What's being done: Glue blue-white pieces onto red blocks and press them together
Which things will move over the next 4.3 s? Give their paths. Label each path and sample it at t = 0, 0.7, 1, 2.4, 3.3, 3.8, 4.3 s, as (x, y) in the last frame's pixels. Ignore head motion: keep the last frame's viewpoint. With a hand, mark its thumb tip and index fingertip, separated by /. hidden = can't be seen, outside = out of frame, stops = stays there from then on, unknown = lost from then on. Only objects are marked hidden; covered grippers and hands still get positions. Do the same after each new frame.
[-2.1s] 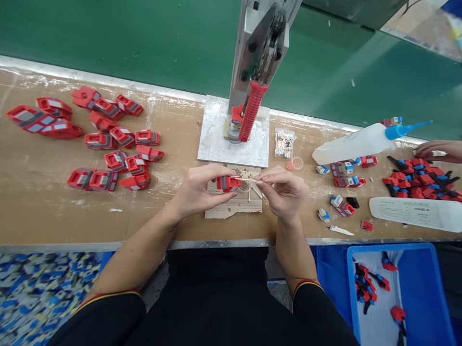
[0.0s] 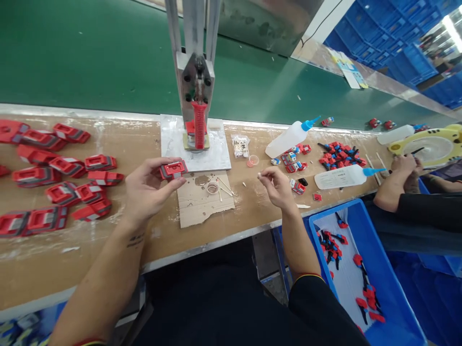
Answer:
red toy block with grey stripe: (172, 170) (169, 170) (168, 170) (182, 173) (181, 170) (176, 179) (183, 187)
blue-white toy piece: (283, 197) (283, 197) (283, 197) (210, 163) (186, 176) (179, 189) (182, 199)
wooden cotton swab: (259, 176) (215, 188) (216, 190) hidden hidden hidden hidden
left hand: (187, 178)/(175, 161) (182, 177)/(172, 164) (182, 178)/(172, 164) (191, 183)/(186, 162) (187, 188)/(189, 168) (190, 200)/(175, 176) (193, 211)/(172, 187)
right hand: (258, 176)/(256, 173) (221, 186)/(216, 190) (226, 195)/(218, 190) (224, 165)/(223, 158) (191, 186)/(191, 177) (195, 204)/(206, 160) (194, 204)/(186, 175)

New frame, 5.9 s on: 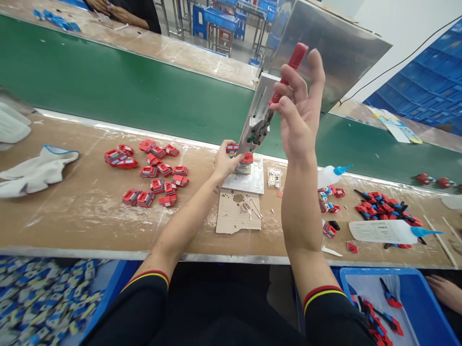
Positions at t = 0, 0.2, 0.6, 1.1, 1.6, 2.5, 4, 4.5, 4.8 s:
red toy block with grey stripe: (232, 149) (232, 150) (228, 148) (248, 158) (246, 158) stops
assembled red and blue-white toy: (246, 161) (246, 161) (268, 160) (269, 151) (309, 167) stops
wooden cotton swab: hidden hidden hidden hidden hidden hidden (259, 224) (254, 216) (257, 215)
red press lever handle: hidden (290, 79) (290, 79) (290, 79) (290, 79) (253, 161) stops
left hand: (243, 157)/(237, 147) (242, 157)/(236, 147) (237, 153)/(232, 143) (248, 167)/(244, 154) (247, 167)/(242, 156) (247, 168)/(241, 157) (263, 218)/(259, 227) (263, 218)/(255, 230) (265, 219)/(258, 232)

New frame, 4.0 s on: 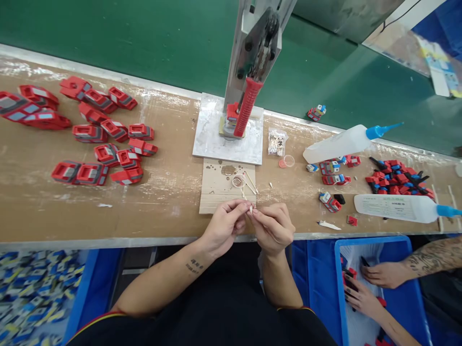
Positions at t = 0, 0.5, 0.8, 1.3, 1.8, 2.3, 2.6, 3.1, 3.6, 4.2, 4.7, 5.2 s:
wooden cotton swab: (251, 209) (245, 198) (250, 197) (245, 199) (243, 197) (243, 196) (238, 188) (236, 189) (234, 188) (239, 189) (237, 188) hidden
left hand: (257, 204)/(251, 210) (258, 204)/(247, 214) (259, 206)/(250, 217) (256, 206)/(249, 222) (255, 204)/(246, 217) (260, 205)/(252, 215) (257, 197)/(249, 207) (250, 197)/(239, 208) (247, 197)/(232, 209) (251, 184)/(240, 199) (235, 185)/(242, 195) (184, 203)/(187, 205)
right hand: (251, 209)/(245, 213) (251, 212)/(247, 202) (252, 210)/(246, 202) (254, 210)/(250, 207) (250, 207)/(248, 204) (251, 211)/(247, 213) (261, 219)/(254, 221) (295, 212)/(283, 219) (309, 182)/(301, 186) (311, 176)/(302, 187) (316, 165)/(313, 160) (242, 199)/(242, 188)

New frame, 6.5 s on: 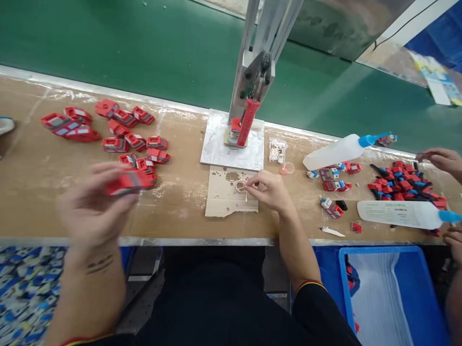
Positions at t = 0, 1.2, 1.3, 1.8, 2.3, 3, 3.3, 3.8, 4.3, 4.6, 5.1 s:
red toy block with grey stripe: (124, 184) (230, 176) (230, 176) (226, 173) (225, 169) (229, 172) (227, 171) (224, 166) (221, 164) (226, 167) (219, 167)
blue-white toy piece: (313, 174) (313, 174) (313, 174) (313, 174) (313, 174) (313, 174) (313, 174) (313, 174) (313, 174) (312, 182) (296, 178)
wooden cotton swab: (247, 186) (242, 175) (241, 175) (250, 174) (250, 179) (241, 179) (244, 178) (243, 184) hidden hidden hidden
left hand: (139, 192)/(116, 171) (239, 190)/(235, 175) (239, 189)/(235, 174) (235, 184)/(233, 174) (232, 178)/(233, 169) (239, 183)/(238, 173) (234, 180)/(236, 172) (227, 175)/(228, 165) (223, 170)/(216, 154) (225, 172)/(219, 158) (215, 162)/(225, 154)
right hand: (245, 184)/(247, 189) (251, 174)/(258, 179) (250, 174)/(257, 180) (260, 174)/(267, 178) (252, 177)/(257, 182) (247, 177)/(255, 182) (249, 177)/(258, 182) (244, 185)/(246, 192) (328, 183)/(326, 181) (306, 181)/(305, 181) (285, 186)/(303, 174)

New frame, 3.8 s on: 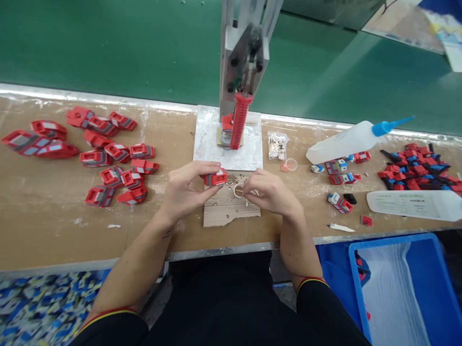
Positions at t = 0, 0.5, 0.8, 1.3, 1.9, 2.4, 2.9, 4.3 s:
red toy block with grey stripe: (227, 123) (227, 123) (227, 123) (227, 123) (227, 123) (227, 123) (227, 123) (261, 124)
blue-white toy piece: (226, 137) (226, 137) (226, 137) (226, 137) (226, 137) (226, 137) (226, 137) (256, 136)
red toy block with grey stripe: (215, 178) (211, 176) (216, 182) (207, 184) (197, 191) (195, 196) (176, 174) (197, 131)
blue-white toy piece: (318, 168) (318, 168) (316, 178) (300, 185) (220, 191) (208, 195) (194, 171) (210, 138)
left hand: (221, 184)/(221, 173) (217, 179)/(206, 161) (217, 184)/(209, 166) (204, 176)/(216, 161) (193, 171)/(219, 176) (198, 176)/(215, 180) (207, 171)/(194, 154) (214, 145)/(216, 112)
right hand: (242, 191)/(244, 198) (334, 179)/(332, 177) (309, 177)/(308, 176) (287, 193)/(308, 178) (221, 204)/(229, 180) (214, 202)/(207, 191) (223, 189)/(225, 164) (258, 126)/(263, 132)

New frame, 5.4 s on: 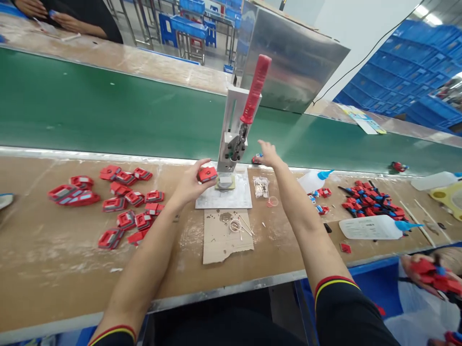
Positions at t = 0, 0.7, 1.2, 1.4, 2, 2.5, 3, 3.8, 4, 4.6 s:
red toy block with grey stripe: (207, 174) (227, 174) (228, 175) (228, 175) (225, 175) stops
red toy block with grey stripe: (154, 209) (154, 209) (154, 209) (154, 209) (154, 209) (163, 211) (202, 195) (218, 211) (224, 219) (228, 224)
red press lever handle: (256, 88) (244, 182) (241, 185) (237, 188) (234, 176) stops
left hand: (216, 182)/(212, 165) (229, 181)/(229, 167) (231, 182)/(231, 168) (230, 182)/(231, 168) (163, 194)/(165, 176) (169, 215)/(162, 210) (197, 185)/(204, 189) (228, 219)/(218, 205) (234, 225)/(226, 214) (238, 231)/(231, 220)
right hand: (254, 155)/(257, 143) (292, 163)/(265, 151) (240, 194)/(235, 180) (228, 194)/(225, 185) (246, 215)/(242, 213) (231, 232)/(227, 227) (234, 221)/(233, 228) (241, 220)/(246, 224) (257, 211)/(262, 215) (241, 217)/(247, 221)

